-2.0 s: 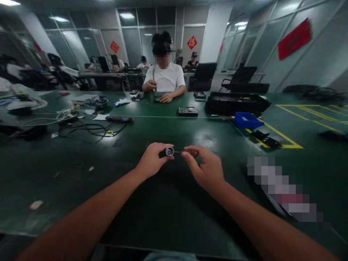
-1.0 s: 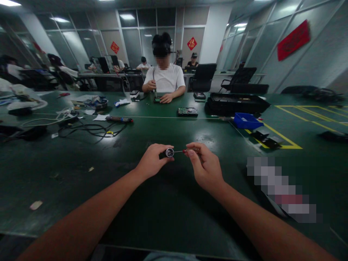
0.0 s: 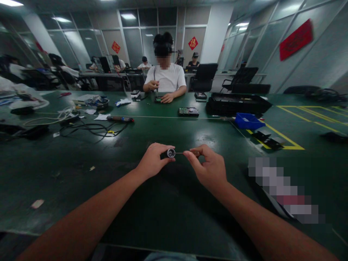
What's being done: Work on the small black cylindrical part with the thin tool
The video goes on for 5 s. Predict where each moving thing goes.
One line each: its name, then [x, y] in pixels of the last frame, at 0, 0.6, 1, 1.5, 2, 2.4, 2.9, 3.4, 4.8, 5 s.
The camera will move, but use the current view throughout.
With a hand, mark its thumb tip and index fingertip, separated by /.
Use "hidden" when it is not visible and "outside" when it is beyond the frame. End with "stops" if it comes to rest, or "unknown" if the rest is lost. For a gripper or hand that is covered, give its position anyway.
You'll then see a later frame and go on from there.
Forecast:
right hand: [185, 152]/[190, 156] [191, 151]/[188, 147] [200, 140]/[196, 143] [187, 151]/[190, 154] [187, 157]/[184, 154] [194, 146]/[190, 146] [195, 146]/[191, 146] [188, 156]/[185, 154] [186, 153]/[192, 157] [188, 155]/[186, 154]

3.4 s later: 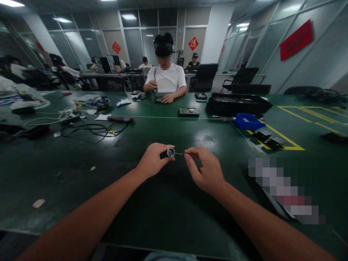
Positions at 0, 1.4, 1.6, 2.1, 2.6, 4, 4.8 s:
right hand: [188, 156]/[185, 154] [186, 153]/[192, 157] [188, 156]/[186, 154] [197, 142]/[192, 145] [194, 146]/[191, 147] [196, 143]/[191, 145] [184, 154]/[188, 156]

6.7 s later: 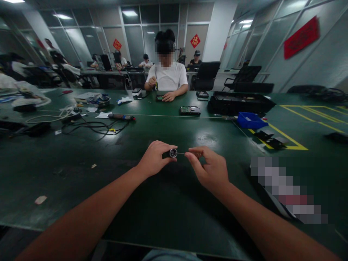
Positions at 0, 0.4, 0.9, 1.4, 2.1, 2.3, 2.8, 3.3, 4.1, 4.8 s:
thin red-handled screwdriver: [187, 153] [188, 151] [193, 148] [189, 150] [192, 148] [195, 147] [192, 148] [189, 152] [194, 147] [191, 151]
right hand: [188, 154]/[189, 152] [192, 150]/[190, 147] [203, 139]/[197, 143] [193, 146]/[192, 148] [200, 141]/[195, 143] [205, 138]/[200, 142] [198, 144]/[194, 144] [187, 150]/[193, 156] [202, 138]/[197, 144] [195, 148]/[192, 147]

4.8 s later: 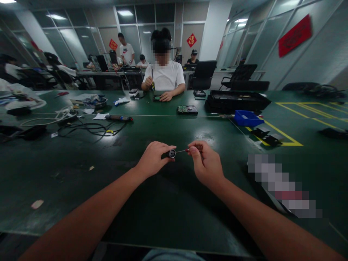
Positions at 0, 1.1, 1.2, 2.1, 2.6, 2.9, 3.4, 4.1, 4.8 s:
thin red-handled screwdriver: [188, 150] [186, 152] [187, 152] [189, 149] [192, 146] [186, 162] [186, 160] [187, 153] [193, 148]
small dark round insert: [172, 154] [173, 157] [174, 157] [175, 159] [180, 169] [179, 168] [180, 162] [177, 157] [174, 154]
right hand: [192, 147]/[188, 147] [188, 150]/[186, 150] [188, 151]/[186, 150] [189, 148]/[188, 149] [193, 146]/[189, 145] [178, 164]/[182, 165] [182, 162]/[179, 163] [179, 156]/[181, 152] [188, 149]/[183, 142]

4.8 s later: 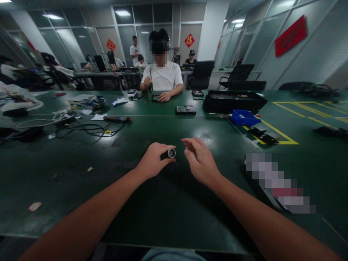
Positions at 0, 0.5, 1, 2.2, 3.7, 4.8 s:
thin red-handled screwdriver: [190, 148] [186, 147] [184, 149] [187, 147] [183, 150] [181, 153]
left hand: [174, 159]/[176, 148] [169, 153]/[170, 144] [172, 155]/[173, 145] stops
right hand: [186, 149]/[181, 142] [193, 147]/[189, 142] [188, 148]/[184, 145] [195, 142]/[190, 143] [188, 148]/[184, 144] [180, 152]/[189, 159]

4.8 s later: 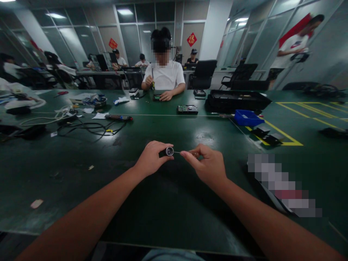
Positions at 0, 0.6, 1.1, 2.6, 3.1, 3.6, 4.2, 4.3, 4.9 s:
thin red-handled screwdriver: [184, 153] [185, 147] [190, 145] [189, 152] [187, 151] [195, 148] [180, 160] [180, 161] [186, 158]
small dark round insert: [170, 152] [169, 149] [171, 151] [171, 153] [172, 155] [174, 164] [174, 162] [174, 163] [174, 154]
left hand: [172, 157]/[174, 146] [172, 156]/[173, 145] [173, 157]/[175, 146] [172, 158]/[174, 148] [173, 161]/[176, 150] [173, 158]/[176, 148] [172, 154]/[172, 143] [172, 154]/[172, 143] [177, 159]/[180, 151]
right hand: [182, 152]/[191, 159] [191, 144]/[188, 144] [199, 139]/[194, 141] [194, 147]/[190, 148] [191, 148]/[188, 148] [191, 145]/[193, 148] [174, 161]/[176, 161] [175, 162]/[175, 162] [177, 155]/[174, 152]

